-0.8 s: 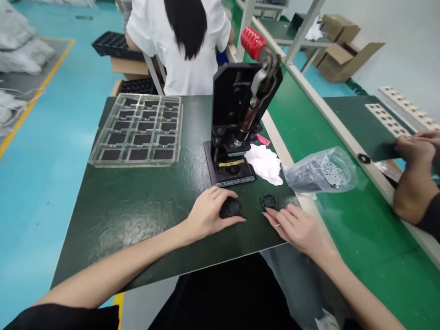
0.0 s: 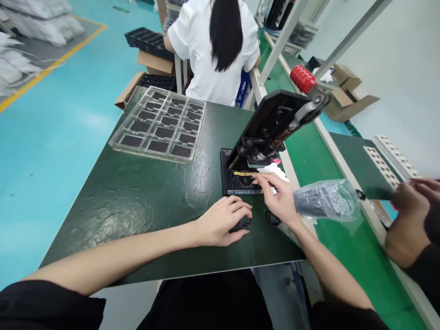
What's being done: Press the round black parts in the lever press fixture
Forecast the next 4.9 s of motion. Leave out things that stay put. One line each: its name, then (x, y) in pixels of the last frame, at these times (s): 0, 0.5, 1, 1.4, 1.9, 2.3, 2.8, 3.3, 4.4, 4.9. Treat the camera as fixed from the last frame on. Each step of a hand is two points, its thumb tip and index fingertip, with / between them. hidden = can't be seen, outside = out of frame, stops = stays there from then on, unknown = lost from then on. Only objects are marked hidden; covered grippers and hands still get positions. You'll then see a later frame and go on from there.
thin metal pins: (249, 175) (241, 172) (242, 175) (243, 174) (242, 174) (254, 175) (243, 211) (241, 211) hidden hidden
left hand: (245, 232)/(250, 221) (245, 237)/(246, 211) (246, 232)/(246, 206) stops
right hand: (260, 178)/(251, 177) (249, 172)/(242, 173) (246, 173)/(245, 173) (246, 173)/(244, 174) (247, 174)/(245, 176) (256, 174)/(254, 178) (246, 213)/(245, 215) (244, 213)/(242, 215) (236, 202)/(237, 204) (234, 204)/(233, 203)

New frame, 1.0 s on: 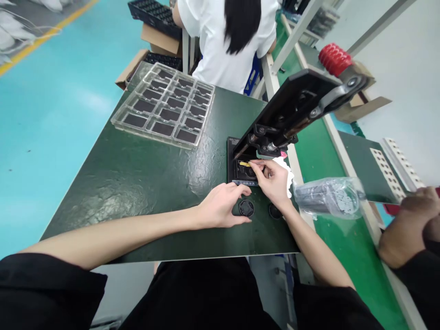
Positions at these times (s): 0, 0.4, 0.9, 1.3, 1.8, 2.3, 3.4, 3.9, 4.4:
thin metal pins: (248, 164) (249, 163) (248, 163) (261, 165) (246, 201) (244, 201) hidden hidden hidden
right hand: (252, 163)/(251, 163) (253, 163)/(250, 164) (253, 163)/(251, 166) (263, 164)/(260, 169) (250, 202)/(247, 205) (247, 202)/(245, 204) (239, 191)/(240, 193) (237, 193)/(235, 192) (246, 197)/(244, 202)

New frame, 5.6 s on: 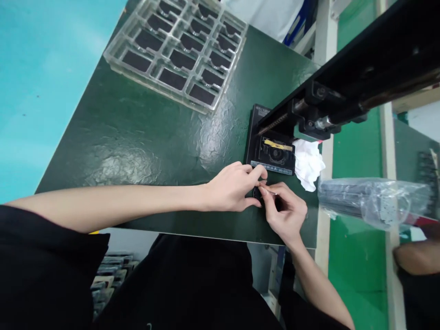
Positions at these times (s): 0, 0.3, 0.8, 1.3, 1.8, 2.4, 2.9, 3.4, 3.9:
round black plastic part: (258, 192) (257, 194) (261, 194) (263, 193) (262, 191) (262, 192) (276, 173) (280, 152) (278, 155)
thin metal pins: (261, 186) (273, 190) (297, 197) (280, 189) (269, 184) (282, 192) (319, 201) (335, 208) hidden
left hand: (257, 205)/(262, 183) (258, 205)/(263, 183) (259, 208)/(263, 183) (258, 205)/(261, 181) (257, 201)/(262, 181) (256, 200)/(260, 180) (269, 183)/(270, 160) (274, 163)/(269, 145) (270, 166)/(266, 141)
right hand: (263, 191)/(261, 195) (262, 191)/(261, 200) (310, 187)/(323, 169) (286, 184)/(280, 188) (275, 186)/(271, 188) (284, 191)/(282, 191) (346, 212)/(331, 209) (348, 212)/(343, 216) unknown

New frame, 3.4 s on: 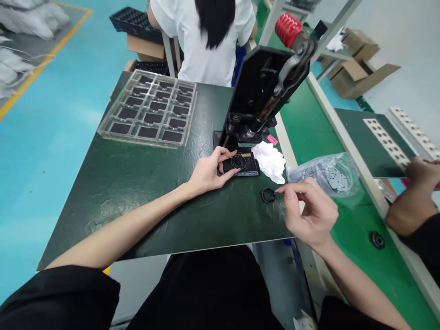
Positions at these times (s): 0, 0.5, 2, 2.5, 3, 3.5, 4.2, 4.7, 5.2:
round black plastic part: (238, 162) (239, 164) (241, 162) (242, 161) (240, 162) (241, 162) (250, 167) (298, 172) (348, 177)
red-handled press lever: (289, 29) (289, 29) (300, 25) (288, 124) (289, 75) (289, 28) stops
left hand: (236, 171)/(227, 159) (236, 174)/(225, 157) (236, 173)/(227, 154) (235, 174)/(221, 165) (234, 173)/(221, 167) (238, 215)/(233, 215) (237, 210)/(233, 211) (247, 199)/(244, 199) (272, 205)/(271, 190)
right hand: (286, 192)/(281, 196) outside/(350, 26) outside/(280, 33) (272, 134)/(273, 132) unknown

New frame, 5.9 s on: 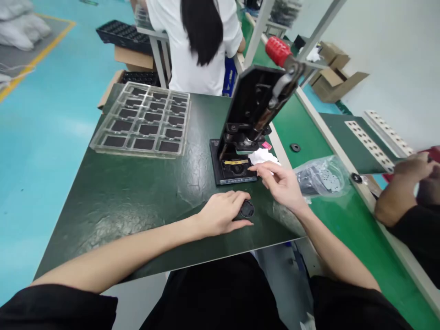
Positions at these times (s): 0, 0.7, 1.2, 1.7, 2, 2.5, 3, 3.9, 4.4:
thin metal pins: (248, 169) (235, 160) (256, 193) (250, 200) (248, 201) (263, 188) (252, 195) (245, 202) hidden
right hand: (258, 170)/(249, 172) (239, 162)/(237, 162) (259, 190)/(259, 196) (254, 203)/(257, 209) (252, 205)/(255, 211) (264, 192)/(265, 183) (254, 197)/(254, 202) (249, 206)/(250, 212) (367, 198)/(352, 199)

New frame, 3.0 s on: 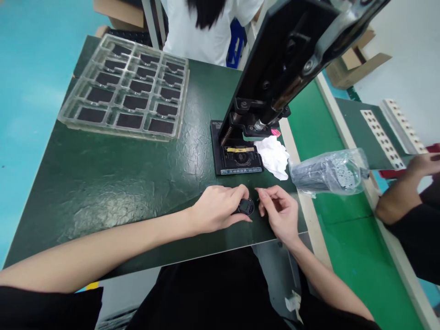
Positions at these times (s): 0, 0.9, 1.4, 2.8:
round black plastic part: (246, 206) (244, 207) (245, 204) (243, 156)
thin metal pins: (256, 189) (247, 196) hidden hidden
left hand: (251, 221)/(243, 200) (248, 216)/(244, 196) (251, 215)/(244, 193) (242, 168)/(232, 149)
right hand: (259, 192)/(258, 197) (251, 200)/(252, 207) (392, 201)/(371, 201) (289, 209)/(288, 211)

